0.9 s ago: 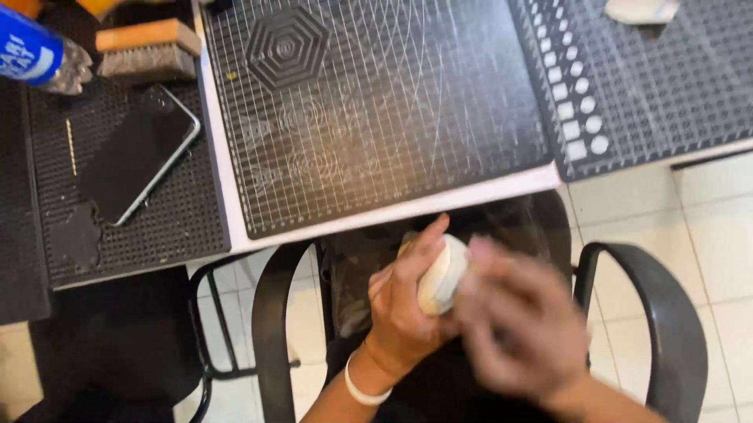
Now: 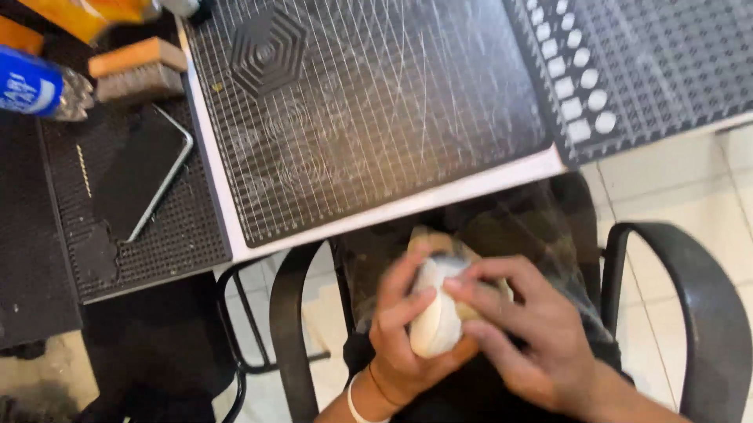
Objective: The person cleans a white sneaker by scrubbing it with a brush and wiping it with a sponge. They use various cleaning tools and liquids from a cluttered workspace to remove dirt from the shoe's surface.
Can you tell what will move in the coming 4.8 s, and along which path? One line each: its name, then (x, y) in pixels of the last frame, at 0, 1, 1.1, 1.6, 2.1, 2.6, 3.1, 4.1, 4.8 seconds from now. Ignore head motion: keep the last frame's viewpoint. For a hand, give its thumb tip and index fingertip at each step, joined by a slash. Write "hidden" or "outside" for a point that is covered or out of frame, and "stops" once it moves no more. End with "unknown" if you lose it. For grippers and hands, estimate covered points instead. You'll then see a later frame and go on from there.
white sneaker: (438, 296) (440, 295) (433, 299) (429, 307) (428, 303) (444, 289) (443, 285) (442, 274) (437, 285)
tan rectangular sponge block: (480, 301) (471, 335) (470, 331) (467, 311) (470, 315) (476, 330) (471, 336) (475, 295) (480, 279)
left hand: (481, 337)/(427, 300) (447, 341)/(429, 327) (456, 340)/(424, 335) (429, 353)/(425, 357) (429, 346)/(422, 351) (443, 339)/(427, 339) (441, 338)/(418, 322) (459, 305)/(417, 273) (471, 316)/(415, 294)
right hand: (474, 329)/(453, 289) (459, 353)/(430, 325) (461, 329)/(441, 301) (458, 342)/(440, 325) (462, 349)/(444, 321) (469, 356)/(448, 327) (466, 350)/(448, 321) (463, 311)/(452, 284) (461, 294)/(442, 273)

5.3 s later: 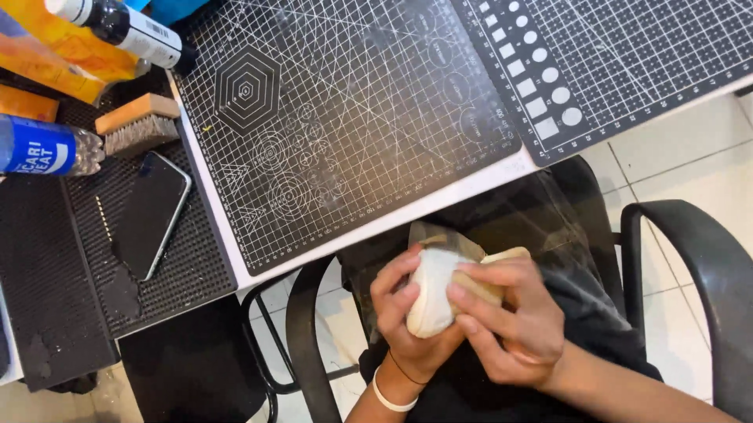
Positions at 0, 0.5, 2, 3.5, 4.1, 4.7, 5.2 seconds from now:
white sneaker: (438, 280) (437, 272) (402, 307) (385, 368) (385, 379) (357, 403) outside
tan rectangular sponge block: (478, 288) (480, 262) (420, 237) (361, 291) (382, 293) (437, 118) (437, 118)
left hand: (473, 309)/(410, 287) (485, 293)/(411, 256) (459, 338)/(358, 242) (353, 339)/(353, 220) (362, 347)/(357, 231) (312, 417)/(369, 264) outside/(351, 314)
right hand: (467, 313)/(452, 288) (475, 272)/(470, 242) (415, 280)/(391, 257) (367, 298)/(336, 293) (395, 297)/(364, 284) (432, 346)/(380, 294) (369, 392)/(366, 352)

